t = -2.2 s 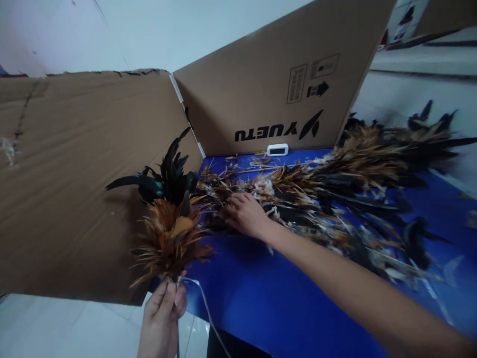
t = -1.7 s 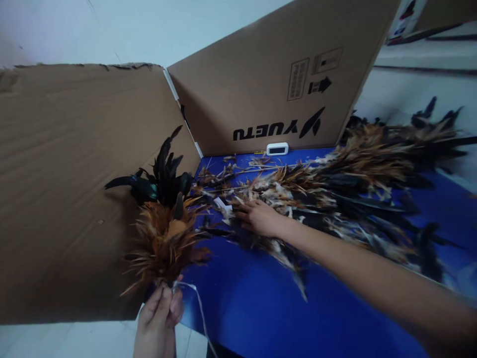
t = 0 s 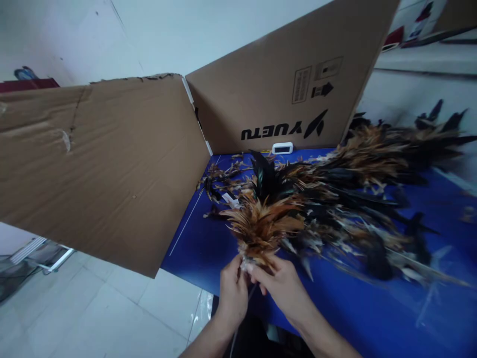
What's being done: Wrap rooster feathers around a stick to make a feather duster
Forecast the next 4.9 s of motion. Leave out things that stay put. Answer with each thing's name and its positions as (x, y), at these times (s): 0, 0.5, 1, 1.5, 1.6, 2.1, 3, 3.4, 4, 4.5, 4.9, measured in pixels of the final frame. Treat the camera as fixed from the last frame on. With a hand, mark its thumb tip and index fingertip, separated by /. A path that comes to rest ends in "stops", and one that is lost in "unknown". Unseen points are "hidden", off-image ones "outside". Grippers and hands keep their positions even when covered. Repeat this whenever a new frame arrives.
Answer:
feather duster on a stick: (262, 217) (272, 221) (273, 224) (228, 211) (222, 208) (218, 208) (249, 215) (250, 217) (249, 222) (242, 222) (215, 213)
white binding string: (238, 328) (236, 316) (234, 306) (232, 296) (226, 294) (222, 294) (233, 307) (232, 311) (231, 312) (227, 307) (221, 296)
thin tuft of tan feathers: hidden hidden hidden hidden (278, 235) (283, 231) (254, 252) (253, 253) (249, 257) (244, 259) hidden
left hand: (248, 262)/(255, 267) (253, 272)/(255, 253) (249, 276)/(250, 253) (225, 256)/(228, 265) (220, 254)/(221, 264) (219, 254)/(217, 265) (238, 260)/(236, 275) (239, 261)/(241, 274) (238, 265)/(237, 277) (232, 264)/(234, 275) (211, 256)/(215, 264)
right hand: (248, 264)/(248, 267) (254, 265)/(256, 270) (251, 263)/(253, 272) (278, 262)/(271, 258) (291, 254)/(285, 250) (294, 243)/(296, 242) (247, 262)/(250, 266) (247, 263)/(247, 262) (241, 267)/(242, 268) (238, 267)/(235, 266) (280, 242)/(273, 240)

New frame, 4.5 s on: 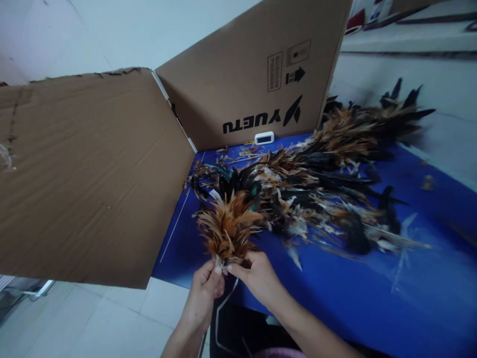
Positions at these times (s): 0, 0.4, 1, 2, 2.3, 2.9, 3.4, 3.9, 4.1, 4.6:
feather duster on a stick: (229, 219) (200, 213) (184, 218) (172, 219) (164, 224) (171, 220) (185, 219) (193, 220) (199, 218) (216, 215)
white binding string: (220, 308) (212, 299) (204, 300) (202, 301) (203, 302) (198, 283) (212, 287) (218, 290) (222, 290) (230, 301)
tuft of long brown feathers: hidden hidden hidden hidden hidden hidden hidden hidden (254, 213) (288, 195)
fluffy orange and white feather clump: hidden hidden hidden (235, 189) (234, 190) (254, 199) (264, 237) stops
left hand: (222, 264)/(225, 274) (199, 259)/(205, 266) (185, 265)/(190, 272) (176, 266)/(179, 273) (169, 272)/(174, 280) (175, 271)/(180, 277) (189, 267)/(190, 277) (195, 267)/(198, 276) (199, 265)/(202, 273) (212, 257)/(218, 268)
right hand: (228, 266)/(226, 265) (267, 233)/(260, 233) (268, 216)/(263, 220) (250, 205)/(247, 203) (240, 192)/(233, 191) (257, 190)/(257, 188) (278, 209)/(272, 207) (261, 219)/(260, 222) (263, 215)/(261, 218) (273, 210)/(280, 217)

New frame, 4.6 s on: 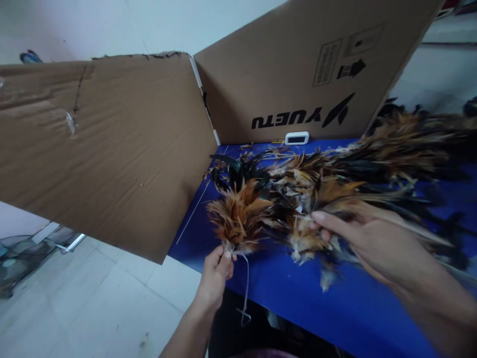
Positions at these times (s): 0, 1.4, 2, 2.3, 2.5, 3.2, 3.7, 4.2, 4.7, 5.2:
feather duster on a stick: (239, 208) (293, 219) (294, 221) (293, 221) (281, 216) (267, 206) (252, 204) (261, 208) (267, 212) (269, 218)
white binding string: (246, 293) hidden hidden (264, 319) (266, 310) (273, 309) (262, 293) (270, 289) (278, 303) (275, 309)
tuft of long brown feathers: (332, 199) (273, 240) (269, 242) (267, 242) (278, 247) (279, 250) hidden hidden hidden hidden
left hand: (232, 248)/(236, 260) (264, 264)/(270, 266) (267, 269)/(275, 263) (266, 264)/(275, 263) (261, 256)/(262, 267) (253, 253)/(253, 264) (244, 249)/(241, 256) (252, 254)/(248, 261) (256, 260)/(252, 268) (254, 265)/(252, 276)
right hand: (311, 212)/(316, 221) (276, 255)/(275, 259) (273, 254)/(267, 258) (270, 254)/(263, 249) (296, 249)/(290, 245) (269, 269)/(257, 260) (301, 243)/(298, 248) (293, 262)/(268, 257) (279, 259)/(274, 263) (274, 259)/(268, 256)

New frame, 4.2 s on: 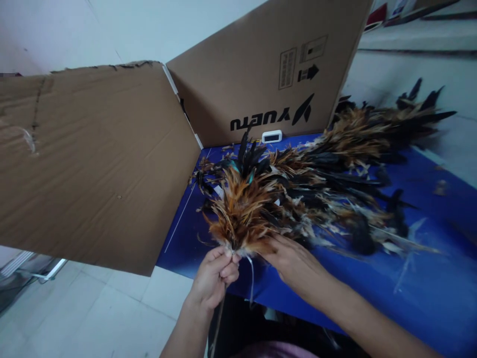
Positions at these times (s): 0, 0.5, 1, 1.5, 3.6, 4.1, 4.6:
feather duster on a stick: (240, 207) (246, 210) (248, 215) (246, 219) (313, 238) (351, 338) (279, 230)
white binding string: (252, 282) (260, 295) (259, 302) (255, 301) (351, 218) (273, 287) hidden
left hand: (234, 252)/(232, 260) (238, 257)/(236, 265) (238, 262)/(237, 273) (239, 262)/(240, 276) (239, 276)/(253, 269) (264, 333)/(277, 313) (238, 266)/(238, 283)
right hand: (272, 253)/(251, 252) (260, 253)/(256, 257) (256, 254)/(251, 252) (248, 252)/(246, 243) (263, 265)/(266, 279) (273, 260)/(272, 262) unknown

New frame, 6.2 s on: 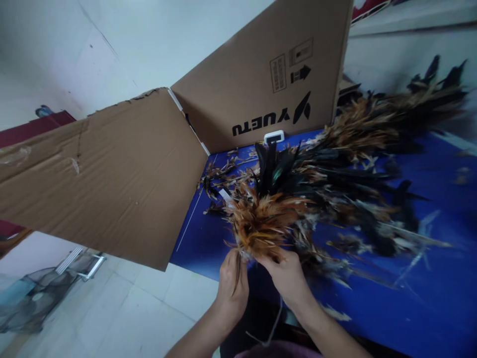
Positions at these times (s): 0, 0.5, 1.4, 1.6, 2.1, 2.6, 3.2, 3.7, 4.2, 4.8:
feather duster on a stick: (267, 214) (273, 214) (268, 213) (273, 215) (283, 216) (292, 215) (295, 211) (280, 207) (260, 211) (249, 216)
white binding string: (277, 320) (274, 311) (290, 351) (289, 345) (287, 332) (265, 322) (269, 297) (254, 307) (252, 311) (245, 311)
left hand: (241, 258)/(249, 258) (247, 257)/(253, 247) (243, 250)/(252, 246) (245, 254)/(250, 243) (253, 257)/(260, 248) (260, 260)/(262, 247) (250, 256)/(219, 232) (260, 248)/(263, 261) (246, 252)/(251, 261) (239, 251)/(244, 260)
right hand: (253, 250)/(251, 250) (256, 247)/(257, 251) (259, 257)/(252, 257) (256, 258)/(252, 260) (264, 254)/(259, 262) (262, 249)/(258, 248) (268, 249)/(263, 247) (262, 254)/(256, 252) (253, 253)/(251, 259) (247, 254)/(249, 270)

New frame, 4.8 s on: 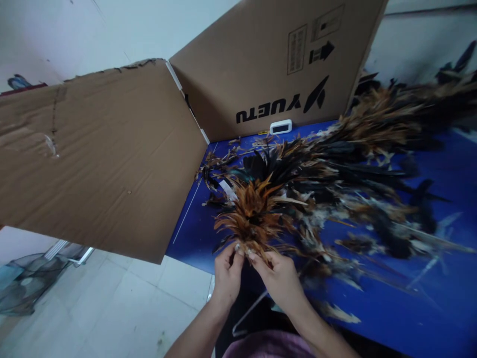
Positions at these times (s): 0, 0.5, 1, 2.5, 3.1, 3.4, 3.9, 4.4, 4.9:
feather duster on a stick: (254, 211) (219, 204) (198, 208) (177, 216) (180, 214) (178, 215) (177, 216) (193, 209) (236, 202)
white binding string: (249, 311) (258, 273) (265, 281) (248, 277) (247, 272) (238, 273) (226, 266) (248, 268) (301, 270)
white paper strip: (227, 190) (227, 190) (227, 190) (249, 187) (228, 205) (239, 199) stops
pale downy feather tuft: hidden hidden hidden hidden hidden hidden hidden (246, 171) (287, 224)
left hand: (243, 248)/(247, 256) (216, 244)/(212, 259) (198, 249)/(197, 260) (180, 255)/(178, 267) (183, 253)/(181, 263) (180, 254)/(179, 265) (179, 252)/(177, 264) (193, 247)/(192, 256) (233, 236)/(232, 248)
right hand: (252, 251)/(253, 268) (289, 300)/(268, 278) (292, 201)/(282, 199) (234, 218)/(230, 221) (233, 196)/(234, 195) (255, 166)/(252, 167) (228, 171)/(228, 166) (253, 169)/(255, 174) (296, 231)/(288, 228)

